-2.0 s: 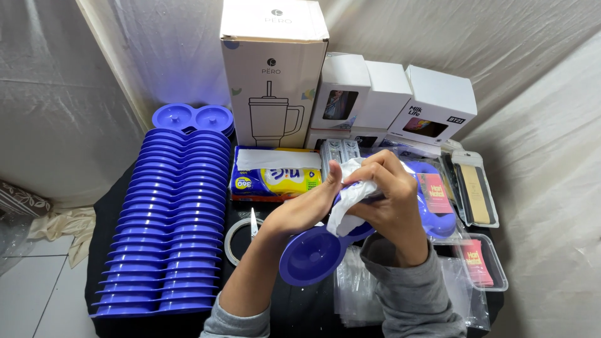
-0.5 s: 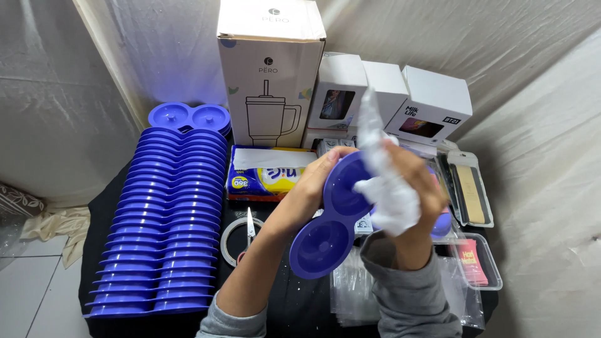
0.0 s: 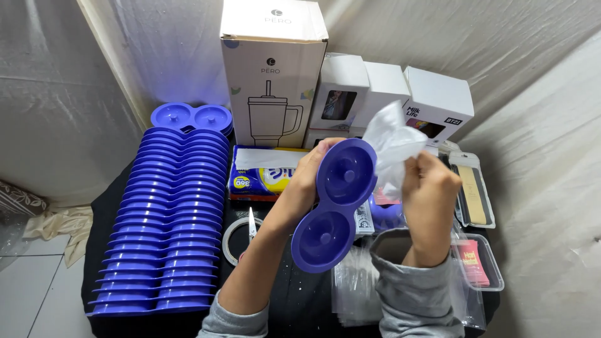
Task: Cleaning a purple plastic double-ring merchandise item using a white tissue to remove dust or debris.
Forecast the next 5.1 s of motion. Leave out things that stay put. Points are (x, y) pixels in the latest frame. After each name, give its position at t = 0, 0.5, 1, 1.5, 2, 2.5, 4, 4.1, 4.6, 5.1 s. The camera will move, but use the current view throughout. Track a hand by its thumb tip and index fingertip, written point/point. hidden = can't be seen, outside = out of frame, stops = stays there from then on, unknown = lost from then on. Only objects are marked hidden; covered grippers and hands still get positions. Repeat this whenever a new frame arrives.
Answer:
purple double-ring plastic mold: (335, 207) (335, 220) (334, 214) (337, 207) (330, 197) (329, 186) (334, 191) (337, 196) (336, 192) (331, 158)
white tissue: (394, 146) (378, 173) (401, 157) (402, 151) (413, 132) (406, 146) (383, 173) (372, 170) (360, 177) (383, 148)
left hand: (323, 145)/(355, 146) (340, 158)/(370, 161) (328, 151)/(362, 153) (333, 152)/(360, 146) (292, 143)/(332, 126) (285, 140)/(325, 118) (298, 148)/(333, 127) (312, 148)/(346, 131) (307, 141)/(345, 125) (279, 113)/(321, 99)
right hand: (414, 156)/(405, 165) (377, 174)/(381, 168) (399, 157)/(405, 154) (421, 166)/(412, 154) (433, 161)/(419, 154) (427, 155)/(438, 129) (398, 178)/(418, 151) (384, 175)/(397, 151) (352, 188)/(358, 169) (387, 158)/(391, 134)

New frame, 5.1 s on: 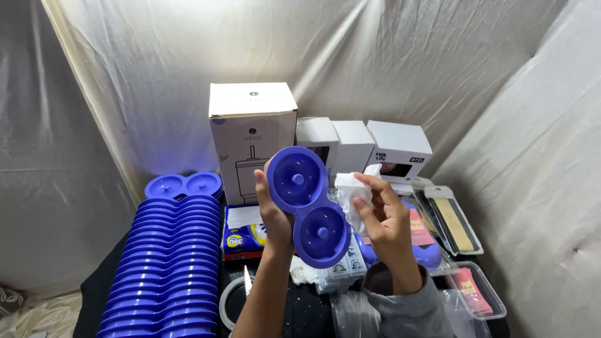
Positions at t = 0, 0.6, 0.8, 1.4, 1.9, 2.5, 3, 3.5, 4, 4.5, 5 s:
purple double-ring plastic mold: (310, 207) (302, 220) (299, 224) (324, 250) (327, 243) (332, 252) (305, 218) (281, 203) (298, 213) (305, 217) (285, 210)
white tissue: (355, 192) (372, 184) (324, 207) (330, 215) (391, 192) (371, 198) (350, 206) (332, 214) (326, 197) (346, 186) (373, 186)
left hand: (260, 174)/(294, 159) (262, 174)/(290, 180) (263, 173)/(292, 185) (304, 185)/(332, 185) (306, 184)/(337, 182) (322, 197)/(355, 194) (259, 184)/(280, 161) (239, 176)/(246, 161) (257, 180)/(274, 172) (264, 176)/(291, 182) (259, 180)/(284, 174)
right hand: (360, 201)/(360, 180) (373, 197)/(360, 182) (329, 226)/(313, 221) (319, 234)/(311, 234) (405, 181)/(400, 179) (361, 200)/(356, 196) (347, 212)/(340, 210) (335, 240)/(330, 250) (328, 215)/(318, 212) (348, 208)/(342, 197) (376, 210)/(356, 192)

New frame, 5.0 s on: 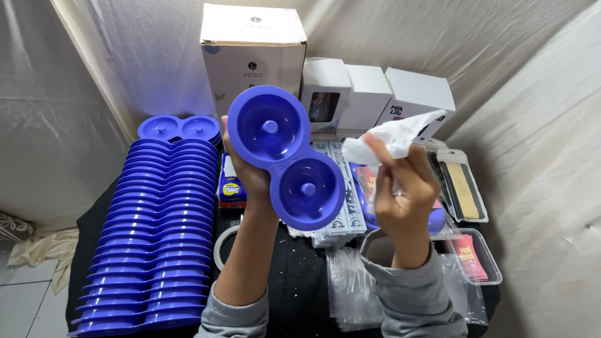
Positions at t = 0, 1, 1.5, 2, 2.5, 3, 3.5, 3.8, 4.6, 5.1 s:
purple double-ring plastic mold: (287, 158) (304, 161) (321, 171) (333, 198) (329, 195) (322, 189) (335, 197) (323, 192) (321, 191) (329, 195)
white tissue: (390, 139) (323, 176) (349, 166) (390, 127) (365, 149) (340, 176) (383, 150) (338, 177) (357, 146) (356, 197)
left hand: (259, 121)/(289, 116) (258, 126)/(278, 108) (291, 112)/(320, 115) (324, 135)/(355, 130) (310, 131)/(344, 124) (308, 131)/(339, 124) (327, 139)/(354, 133) (308, 133)/(337, 125) (309, 130)/(339, 127) (335, 145)/(361, 143)
right hand: (389, 167)/(370, 144) (316, 198)/(310, 208) (342, 189)/(329, 180) (363, 165)/(370, 149) (344, 187)/(347, 145) (323, 199)/(338, 160) (373, 173)/(401, 138) (327, 204)/(334, 171) (344, 168)/(337, 146) (363, 184)/(415, 128)

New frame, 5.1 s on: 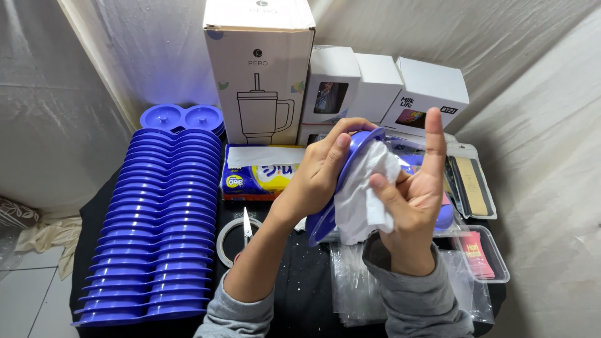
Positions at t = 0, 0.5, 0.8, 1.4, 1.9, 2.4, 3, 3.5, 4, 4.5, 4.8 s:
purple double-ring plastic mold: (336, 188) (335, 196) (340, 203) (315, 171) (312, 159) (303, 154) (288, 148) (303, 154) (294, 152) (298, 155) (299, 154)
white tissue: (364, 191) (352, 150) (379, 125) (358, 164) (325, 173) (362, 141) (368, 152) (326, 136) (394, 139) (360, 166) (342, 172)
left hand: (345, 135)/(372, 133) (328, 127)/(360, 124) (341, 131)/(374, 122) (269, 119)/(308, 99) (266, 117)/(300, 99) (247, 109)/(275, 95) (237, 104)/(261, 94) (265, 110)/(285, 93) (247, 132)/(247, 110) (242, 127)/(236, 103) (243, 117)/(248, 92)
right hand: (372, 177)/(430, 118) (334, 221)/(362, 166) (336, 218)/(349, 129) (371, 158)/(364, 170) (322, 184)/(317, 152) (382, 165)/(393, 135) (394, 173)/(379, 157) (317, 183)/(304, 151) (405, 157)/(399, 145) (296, 222)/(293, 190) (379, 168)/(381, 158)

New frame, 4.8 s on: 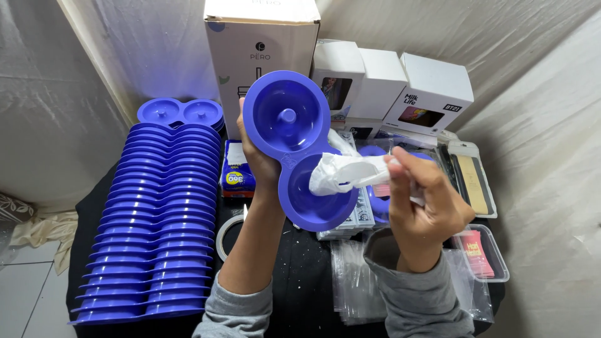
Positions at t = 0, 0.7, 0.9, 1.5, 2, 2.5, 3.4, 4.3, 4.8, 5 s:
purple double-ring plastic mold: (301, 153) (310, 156) (308, 153) (297, 150) (301, 152) (309, 154) (305, 150) (291, 145) (286, 143) (279, 137)
white tissue: (347, 173) (351, 167) (404, 164) (341, 164) (358, 161) (352, 180) (346, 185) (414, 143) (346, 180) (320, 207)
left hand: (245, 114)/(249, 88) (258, 106)/(289, 82) (261, 111)/(287, 91) (246, 121)/(255, 94) (251, 123)/(243, 99) (257, 115)/(276, 88) (243, 115)/(264, 100) (235, 109)/(262, 90) (239, 112)/(266, 96) (237, 115)/(265, 100)
right hand: (385, 169)/(387, 159) (330, 179)/(335, 184) (413, 163)/(425, 152) (325, 183)/(322, 180) (340, 179)/(329, 183) (355, 187)/(354, 187) (303, 221)/(307, 186) (422, 149)/(407, 138) (354, 180)/(333, 179) (335, 212)/(315, 205)

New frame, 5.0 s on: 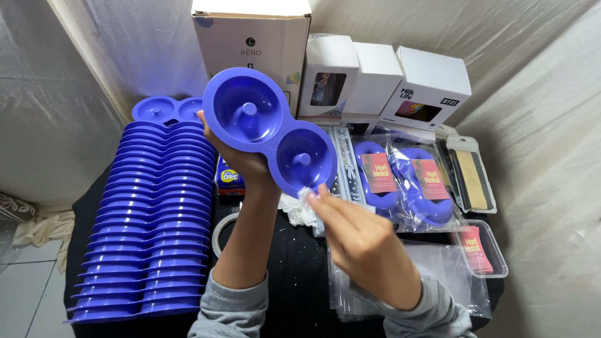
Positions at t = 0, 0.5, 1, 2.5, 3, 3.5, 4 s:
purple double-ring plastic mold: (273, 134) (286, 143) (334, 102) (335, 131) (304, 120) (340, 134) (304, 126)
white tissue: (313, 205) (367, 163) (382, 150) (338, 150) (341, 190) (342, 161) (337, 202)
left hand: (230, 112)/(258, 97) (245, 114)/(273, 102) (315, 102)/(291, 69) (320, 105)/(358, 121) (276, 95)/(319, 102) (322, 114)/(346, 112) (277, 119)/(305, 104)
right hand: (328, 210)/(307, 204) (345, 154)/(352, 145) (369, 136)/(384, 143) (338, 151)/(335, 136) (340, 186)/(335, 189) (335, 157)/(328, 154) (344, 192)/(333, 199)

